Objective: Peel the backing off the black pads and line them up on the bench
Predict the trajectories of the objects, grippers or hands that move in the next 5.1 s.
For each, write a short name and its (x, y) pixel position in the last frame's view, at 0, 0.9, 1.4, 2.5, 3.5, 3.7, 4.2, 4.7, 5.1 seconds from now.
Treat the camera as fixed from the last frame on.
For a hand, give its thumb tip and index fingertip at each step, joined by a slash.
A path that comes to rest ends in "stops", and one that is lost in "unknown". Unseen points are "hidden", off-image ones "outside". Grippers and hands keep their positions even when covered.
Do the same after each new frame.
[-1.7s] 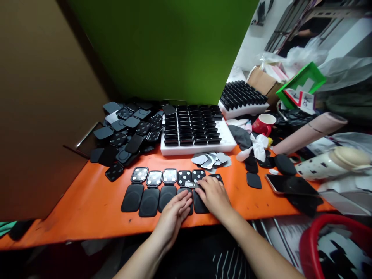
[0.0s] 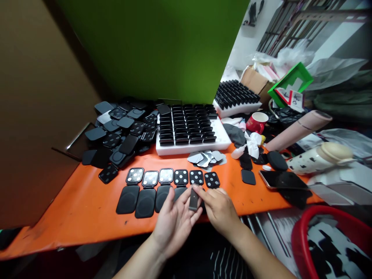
small silver metal tool: (194, 199) (190, 192) (192, 194) (198, 199) (198, 193) stops
left hand: (177, 188)/(196, 184) (170, 185)/(191, 182) (172, 188)/(193, 182) (197, 197)/(194, 187) (190, 188)/(200, 185) (184, 185)/(198, 184) (180, 186)/(201, 185) stops
right hand: (206, 199)/(194, 187) outside (200, 223)/(190, 205) (203, 204)/(204, 222) (199, 212)/(195, 211) (208, 215)/(199, 205) (208, 206)/(198, 205) (210, 211)/(198, 206) (206, 211)/(194, 206)

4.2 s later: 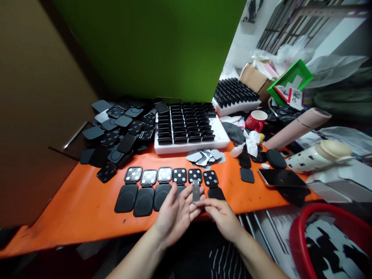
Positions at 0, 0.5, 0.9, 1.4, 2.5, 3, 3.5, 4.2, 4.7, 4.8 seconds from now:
small silver metal tool: (196, 192) (196, 193) (195, 192) (193, 191) (201, 183) (194, 183) (220, 154) (219, 143) stops
left hand: (178, 185)/(199, 184) (179, 185)/(199, 184) (178, 184)/(198, 183) (176, 184)/(195, 182) (187, 189)/(196, 187) (193, 185)/(190, 192) (192, 182)/(195, 184) stops
right hand: (206, 205)/(196, 204) (208, 210)/(196, 205) (204, 210)/(192, 205) (203, 212)/(192, 206) (205, 190)/(201, 197) (199, 190)/(196, 198) (223, 160)/(221, 166) (227, 155)/(222, 160) (223, 142)/(221, 149) (218, 148)/(220, 155)

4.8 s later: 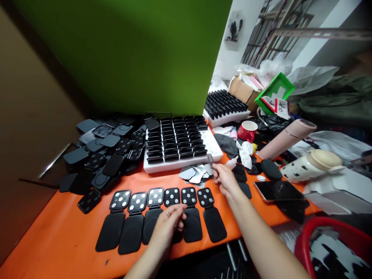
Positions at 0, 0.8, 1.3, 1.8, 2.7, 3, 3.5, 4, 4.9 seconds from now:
small silver metal tool: (210, 160) (185, 208) (184, 208) (185, 209) (190, 214) (188, 213) (188, 215) (186, 213) (190, 211)
left hand: (184, 207)/(187, 206) (184, 207)/(189, 203) (185, 209)/(189, 203) (186, 210)/(190, 204) (189, 212)/(188, 210) (188, 212)/(187, 211) (188, 213)/(187, 212) (186, 213)/(185, 211) (186, 207)/(187, 199)
right hand: (211, 165)/(213, 172) (196, 230)/(185, 220) (195, 229)/(185, 219) (197, 228)/(187, 219) (196, 220)/(193, 231) (204, 235)/(194, 226) (198, 242)/(187, 231) (201, 236)/(189, 229) (195, 222)/(191, 220)

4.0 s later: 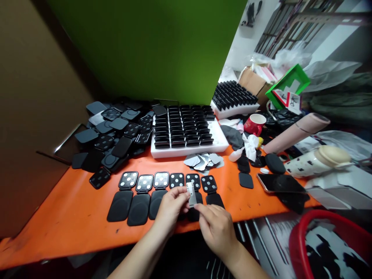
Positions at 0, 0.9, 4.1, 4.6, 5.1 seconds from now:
left hand: (191, 193)/(190, 192) (191, 188)/(191, 182) (223, 232)/(222, 205) (220, 230)/(221, 205) (211, 218)/(216, 209)
right hand: (204, 214)/(193, 207) (199, 201)/(196, 200) unknown

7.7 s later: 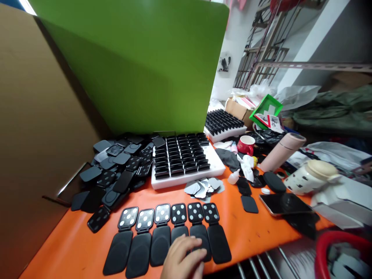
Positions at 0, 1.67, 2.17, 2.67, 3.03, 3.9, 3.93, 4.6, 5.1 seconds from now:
black hinged pad: hidden (140, 183) (188, 211) (200, 224) (219, 200) (166, 195) stops
black hinged pad: hidden hidden hidden (190, 266) (169, 237) (156, 231) (157, 232) (175, 249) (178, 260)
left hand: (194, 257)/(204, 252) (141, 194)/(132, 175) (188, 230)/(181, 201) outside/(198, 229) (168, 259)/(161, 226) (147, 221)/(165, 218) (148, 221)/(166, 219) (169, 230)/(189, 242) (184, 256)/(185, 239)

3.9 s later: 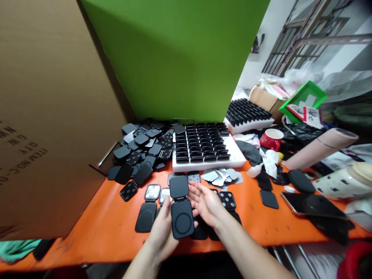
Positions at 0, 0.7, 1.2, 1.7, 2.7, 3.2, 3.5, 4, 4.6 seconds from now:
black hinged pad: (181, 207) (198, 223) (200, 233) (221, 246) (226, 251) (217, 247) (223, 247) (220, 255) (214, 248)
left hand: (173, 197)/(188, 197) (192, 207)/(210, 220) (206, 230)/(205, 218) (228, 250)/(230, 238) (233, 255)/(238, 248) (222, 257)/(227, 239) (225, 270)/(227, 233) (216, 275)/(222, 236) (216, 276)/(218, 229)
right hand: (198, 181)/(192, 184) (201, 192)/(197, 197) (285, 230)/(273, 228) (275, 259)/(267, 247) outside (249, 272)/outside (238, 243)/(231, 250) (222, 248)/(229, 260) (226, 254)/(224, 258)

